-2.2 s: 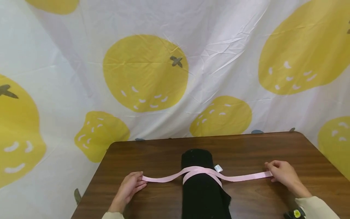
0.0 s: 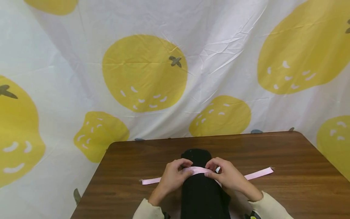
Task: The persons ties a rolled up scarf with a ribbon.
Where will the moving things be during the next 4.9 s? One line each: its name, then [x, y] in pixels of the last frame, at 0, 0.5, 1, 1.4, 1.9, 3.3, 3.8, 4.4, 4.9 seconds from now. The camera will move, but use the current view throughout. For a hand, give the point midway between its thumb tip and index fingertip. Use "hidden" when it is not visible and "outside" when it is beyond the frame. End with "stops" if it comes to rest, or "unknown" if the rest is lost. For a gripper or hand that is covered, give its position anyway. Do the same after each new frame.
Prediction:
pink satin ribbon: [199, 170] [199, 170] [197, 172] [197, 172] [197, 173] [196, 174] [197, 174] [198, 176] [199, 177]
left hand: [194, 164] [193, 166] [193, 164] [193, 165] [191, 167] [186, 171] [184, 174] [183, 176] [183, 179]
right hand: [206, 168] [205, 168] [205, 172] [204, 171] [205, 170] [207, 172] [212, 174] [216, 177] [217, 178]

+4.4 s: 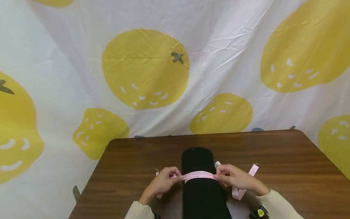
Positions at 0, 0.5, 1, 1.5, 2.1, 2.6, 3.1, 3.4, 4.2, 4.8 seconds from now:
left hand: [184, 175] [184, 177] [184, 178] [185, 175] [182, 171] [182, 168] [183, 165] [182, 162] [180, 158] [181, 156]
right hand: [217, 175] [218, 177] [218, 177] [217, 175] [216, 167] [215, 166] [217, 166] [216, 164] [218, 152] [217, 152]

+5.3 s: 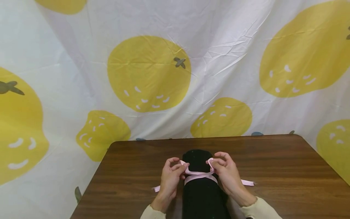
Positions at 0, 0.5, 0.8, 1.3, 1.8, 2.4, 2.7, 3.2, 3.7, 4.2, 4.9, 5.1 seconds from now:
left hand: [185, 158] [190, 160] [193, 160] [197, 159] [202, 159] [199, 162] stops
right hand: [212, 155] [206, 159] [204, 160] [201, 160] [200, 162] [201, 163] [201, 164] [198, 166] [199, 165] [200, 165] [199, 168] [199, 168]

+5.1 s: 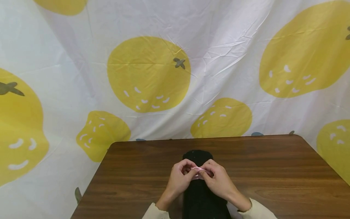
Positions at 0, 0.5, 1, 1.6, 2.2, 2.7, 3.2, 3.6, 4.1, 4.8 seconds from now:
right hand: [199, 169] [199, 170] [202, 171] [199, 170] [200, 168] [200, 168] [199, 165] [201, 165] [206, 161] [208, 161]

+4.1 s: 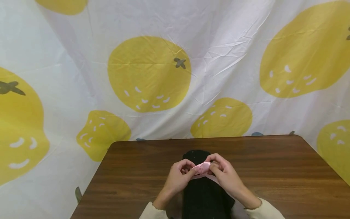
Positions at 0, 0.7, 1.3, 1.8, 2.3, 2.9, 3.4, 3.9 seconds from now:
left hand: [198, 165] [195, 167] [189, 171] [183, 170] [177, 173] [173, 169] [170, 167] [169, 167]
right hand: [206, 161] [209, 161] [213, 162] [213, 167] [214, 171] [218, 166] [220, 164] [222, 164]

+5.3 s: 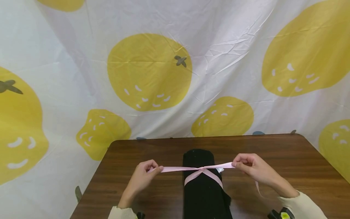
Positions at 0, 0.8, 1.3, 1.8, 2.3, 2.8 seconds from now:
right hand: [232, 163] [235, 164] [235, 165] [236, 167] [236, 171] [236, 173]

